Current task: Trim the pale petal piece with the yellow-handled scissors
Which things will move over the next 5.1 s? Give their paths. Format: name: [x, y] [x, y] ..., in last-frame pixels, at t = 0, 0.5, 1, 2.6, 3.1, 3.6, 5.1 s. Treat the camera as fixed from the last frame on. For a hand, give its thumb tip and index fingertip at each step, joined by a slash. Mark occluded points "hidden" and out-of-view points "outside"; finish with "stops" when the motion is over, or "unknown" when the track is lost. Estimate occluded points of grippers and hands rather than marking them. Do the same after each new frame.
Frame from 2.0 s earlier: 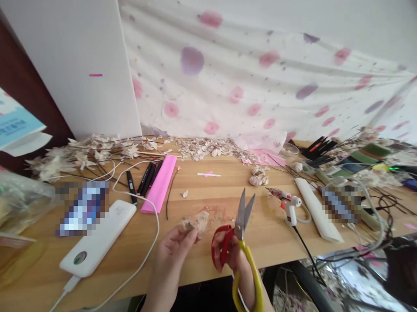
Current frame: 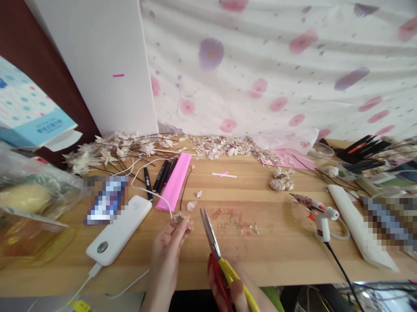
yellow and red handled scissors: [218, 258] [243, 277] [257, 283] [263, 270] [289, 256] [282, 243] [255, 276]
pale petal piece: [179, 221] [214, 231] [240, 239] [244, 227] [244, 238] [248, 240] [248, 235]
left hand: [188, 219]/[188, 220] [218, 235]/[216, 236] [245, 246]/[242, 258] [250, 233]/[247, 241] [250, 241]/[242, 259] [250, 244]/[255, 245] [251, 232]/[247, 245]
right hand: [236, 280]/[211, 285] [241, 272]/[220, 284] outside/[235, 288] outside/[260, 303] [249, 252]/[261, 261] [261, 255]/[262, 259] [251, 277]/[245, 292]

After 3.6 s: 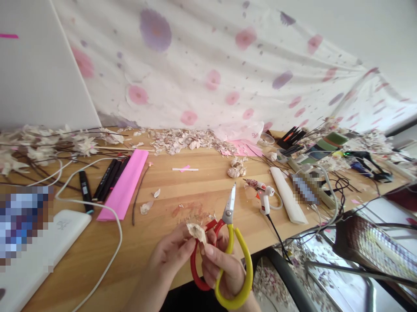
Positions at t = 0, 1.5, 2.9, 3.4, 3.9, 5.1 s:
yellow and red handled scissors: [227, 227] [210, 261] [219, 263] [218, 262] [219, 262] [218, 268]
pale petal piece: [197, 232] [197, 227] [200, 234] [203, 241] [204, 238] [203, 234]
left hand: [196, 237]/[205, 235] [198, 224]/[197, 237] [201, 228]/[193, 242] [205, 235]/[198, 246] [205, 229]/[199, 244] [204, 228]/[203, 244]
right hand: [205, 245]/[212, 246] [202, 266]/[202, 279] [210, 303]/[213, 282] [225, 306]/[213, 282] [220, 300]/[212, 283] outside/[210, 284]

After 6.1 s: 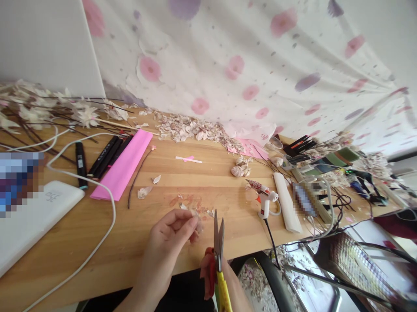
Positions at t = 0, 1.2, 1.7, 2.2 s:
right hand: [218, 251]/[201, 277] outside/[206, 280] [213, 308]/[217, 282] [211, 257]/[202, 271]

